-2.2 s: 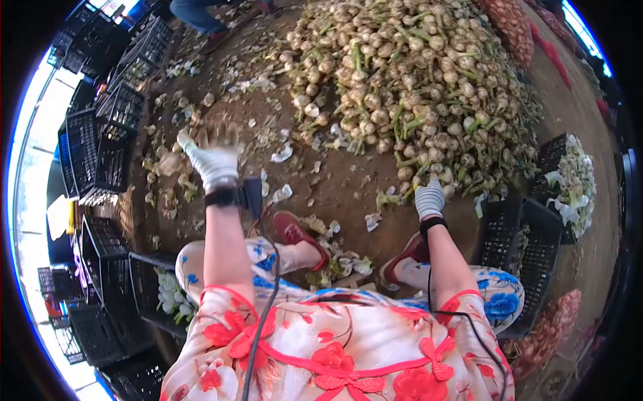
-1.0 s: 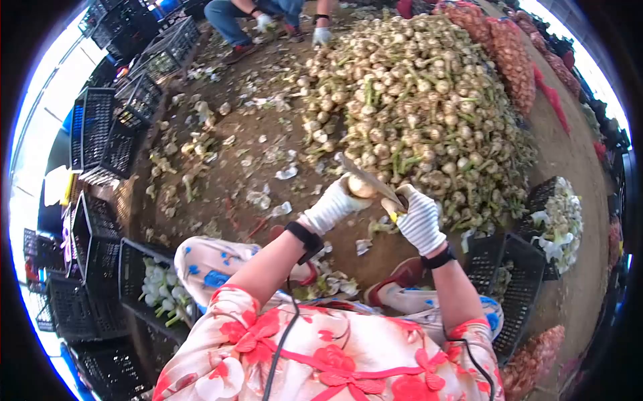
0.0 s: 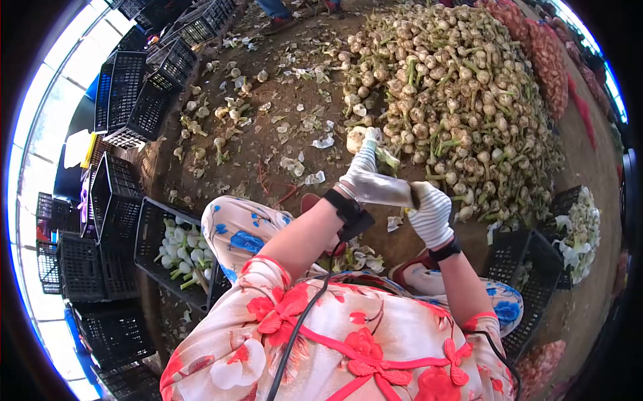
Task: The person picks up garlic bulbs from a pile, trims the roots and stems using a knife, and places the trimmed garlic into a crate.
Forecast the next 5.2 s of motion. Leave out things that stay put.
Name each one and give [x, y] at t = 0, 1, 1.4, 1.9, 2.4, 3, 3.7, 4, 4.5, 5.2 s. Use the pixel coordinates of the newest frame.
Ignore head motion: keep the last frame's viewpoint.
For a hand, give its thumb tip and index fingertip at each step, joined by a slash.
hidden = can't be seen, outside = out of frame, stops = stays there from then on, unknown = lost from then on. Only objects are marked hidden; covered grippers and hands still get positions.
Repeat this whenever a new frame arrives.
steel cleaver knife: [384, 190] [448, 172] [468, 157] [410, 165] [434, 175] [393, 171] [393, 181] [392, 188] [392, 196] [427, 169]
garlic bulb: hidden [433, 185] [440, 178] [409, 152] [405, 172] [378, 146] hidden hidden hidden hidden
garlic bulb: hidden hidden hidden hidden hidden hidden hidden hidden [397, 145] [395, 177]
left hand: [381, 130]/[383, 141] [369, 146]/[373, 149] [417, 175]/[418, 153] [400, 172]/[405, 161] [402, 159]/[414, 164] [396, 139]/[391, 144] [335, 113]/[346, 115] [373, 147]/[378, 150] [403, 163]/[406, 151] [403, 176]/[403, 166]
right hand: [409, 195]/[414, 184] [455, 186]/[461, 185] [451, 172]/[454, 173] [434, 183]/[438, 171] [434, 191]/[439, 183] [416, 180]/[422, 171] [436, 181]/[444, 178] [431, 172]/[440, 170] [411, 197]/[416, 187] [423, 187]/[429, 178]

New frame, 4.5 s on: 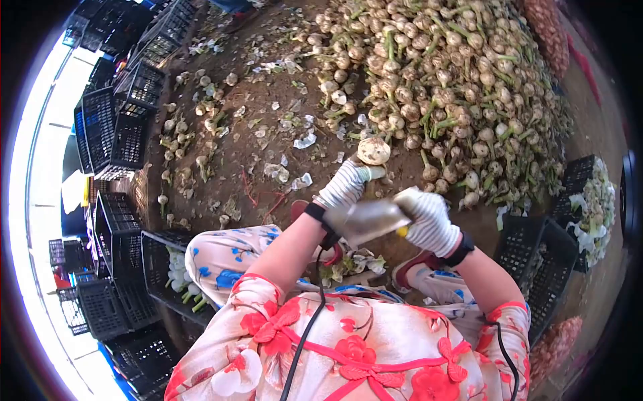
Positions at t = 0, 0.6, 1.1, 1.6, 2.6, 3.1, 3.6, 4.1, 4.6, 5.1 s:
steel cleaver knife: [370, 221] [416, 172] [351, 193] [362, 185] [382, 171] [430, 169] [355, 185] [379, 170] [403, 154] [426, 140]
garlic bulb: [374, 151] [377, 188] [323, 159] hidden hidden hidden hidden hidden hidden hidden
garlic bulb: hidden hidden hidden hidden [378, 152] [381, 191] [319, 153] [212, 112] hidden hidden
left hand: [383, 173]/[386, 155] [385, 187]/[385, 175] [335, 141]/[339, 155] [238, 121]/[267, 120] [383, 171]/[397, 163] [375, 183]/[390, 174] [329, 133]/[340, 143] [218, 117]/[245, 108] [370, 154]/[374, 154] [398, 187]/[401, 167]
right hand: [393, 218]/[399, 206] [412, 195]/[419, 183] [387, 202]/[385, 188] [444, 150]/[458, 147] [411, 185]/[413, 171] [433, 182]/[438, 173] [388, 188]/[387, 178] [448, 174]/[460, 167] [454, 161]/[462, 153] [420, 166]/[427, 163]

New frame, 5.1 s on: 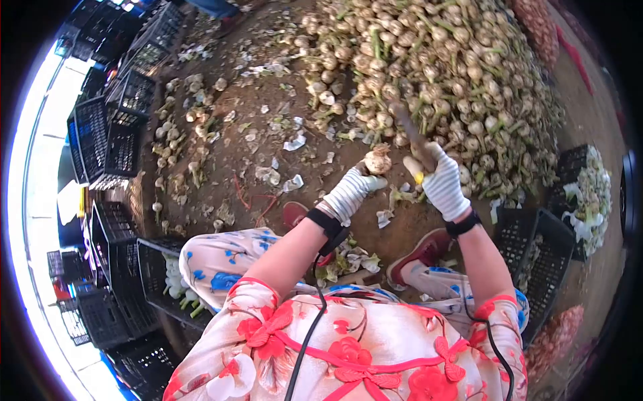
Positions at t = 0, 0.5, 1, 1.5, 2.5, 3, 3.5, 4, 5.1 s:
steel cleaver knife: [412, 135] [374, 181] [352, 190] hidden hidden hidden [440, 144] [422, 124] [418, 163]
garlic bulb: [378, 160] [371, 173] [331, 157] hidden hidden hidden hidden hidden hidden
garlic bulb: hidden hidden hidden hidden hidden hidden hidden [351, 166] [327, 180]
left hand: [385, 184]/[388, 164] [379, 188]/[377, 181] [339, 143]/[346, 153] [211, 119]/[244, 102] [345, 150]/[348, 144] [343, 168]/[347, 170] [368, 170]/[371, 173] [351, 172]/[360, 151] [330, 194]/[330, 150]
right hand: [407, 162]/[414, 158] [398, 191]/[402, 181] [385, 198]/[384, 188] [441, 182]/[450, 178] [448, 172]/[461, 164] [444, 179]/[452, 176] [437, 169]/[444, 161] [384, 175]/[390, 166] [415, 174]/[427, 163]

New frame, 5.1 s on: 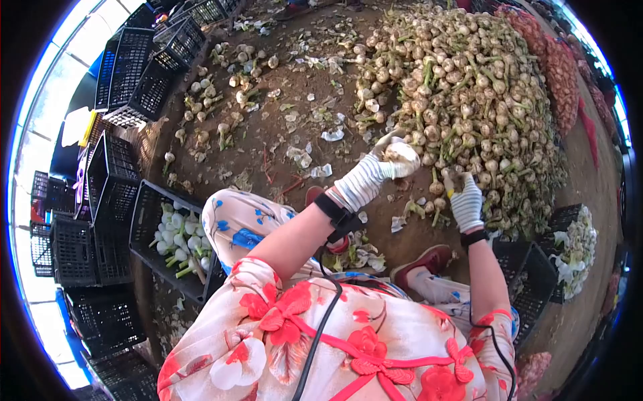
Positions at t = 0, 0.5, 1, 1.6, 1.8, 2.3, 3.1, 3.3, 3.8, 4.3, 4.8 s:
steel cleaver knife: [452, 174] [392, 176] [429, 162] [435, 154] [436, 152] [441, 145] [441, 181] [397, 186] [409, 175] [421, 165] [431, 155]
garlic bulb: [401, 157] [387, 139] [392, 158] hidden hidden hidden hidden hidden hidden hidden hidden
garlic bulb: hidden hidden hidden hidden hidden [411, 163] [392, 157] [365, 141] [364, 135] hidden hidden
left hand: [406, 166]/[406, 136] [375, 131]/[391, 137] [377, 140]/[397, 149] [285, 108]/[302, 109] [324, 128]/[333, 130] [414, 177]/[418, 165] [381, 141]/[390, 146] [394, 138]/[408, 161] [362, 120]/[368, 131] [384, 155]/[380, 151] [418, 165]/[416, 145]
right hand: [448, 182]/[458, 177] [422, 191]/[421, 179] [441, 186]/[444, 170] [443, 205]/[454, 203] [437, 200]/[446, 199] [421, 174]/[426, 166] [432, 201]/[437, 193] [416, 198]/[418, 188] [429, 195]/[440, 192] [429, 185]/[434, 178] [432, 169]/[437, 161]

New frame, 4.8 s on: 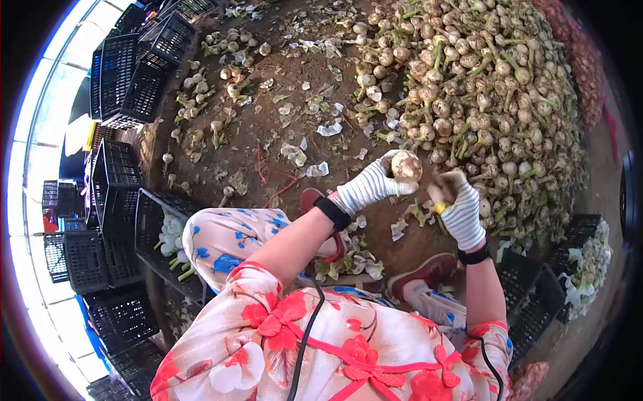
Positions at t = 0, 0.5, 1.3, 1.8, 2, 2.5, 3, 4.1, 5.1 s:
steel cleaver knife: [432, 172] [430, 171] [403, 174] [431, 189] [443, 155] [403, 194] hidden hidden [436, 159]
garlic bulb: [406, 167] [403, 192] [351, 156] hidden hidden hidden hidden hidden hidden
garlic bulb: hidden hidden hidden hidden [419, 181] [404, 179] [388, 169] hidden hidden
left hand: [414, 186]/[414, 157] [410, 214]/[410, 191] [371, 146]/[378, 156] [374, 149]/[373, 147] [407, 196]/[404, 174] [408, 195]/[416, 184] [382, 157]/[390, 149] [334, 115]/[344, 120] [409, 188]/[412, 175]
right hand: [431, 190]/[438, 181] [440, 195]/[448, 185] [417, 191]/[423, 177] [428, 203]/[439, 201] [421, 179]/[426, 171] [427, 218]/[434, 204] [442, 215]/[453, 208] [480, 210]/[488, 204] [443, 206]/[453, 199]

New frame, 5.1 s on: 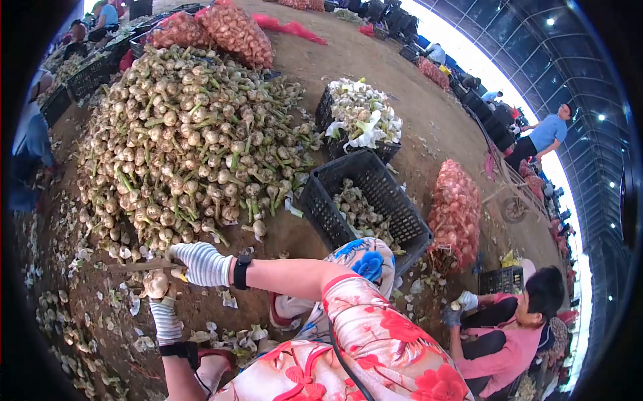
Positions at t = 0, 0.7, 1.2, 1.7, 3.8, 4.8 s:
steel cleaver knife: [141, 266] [165, 312] [203, 248] [162, 313] [165, 274] hidden
garlic bulb: [156, 284] [166, 288] [161, 290] [138, 315] hidden hidden
left hand: [173, 287]/[167, 278] [169, 301]/[171, 288] [164, 294]/[162, 292] [132, 299]/[138, 301] [126, 286]/[128, 276] [116, 302]/[123, 298]
right hand: [176, 276]/[175, 265] [189, 303]/[177, 296] [211, 262]/[214, 250] [176, 292]/[167, 286] [170, 283]/[169, 271] [169, 239]/[164, 231]

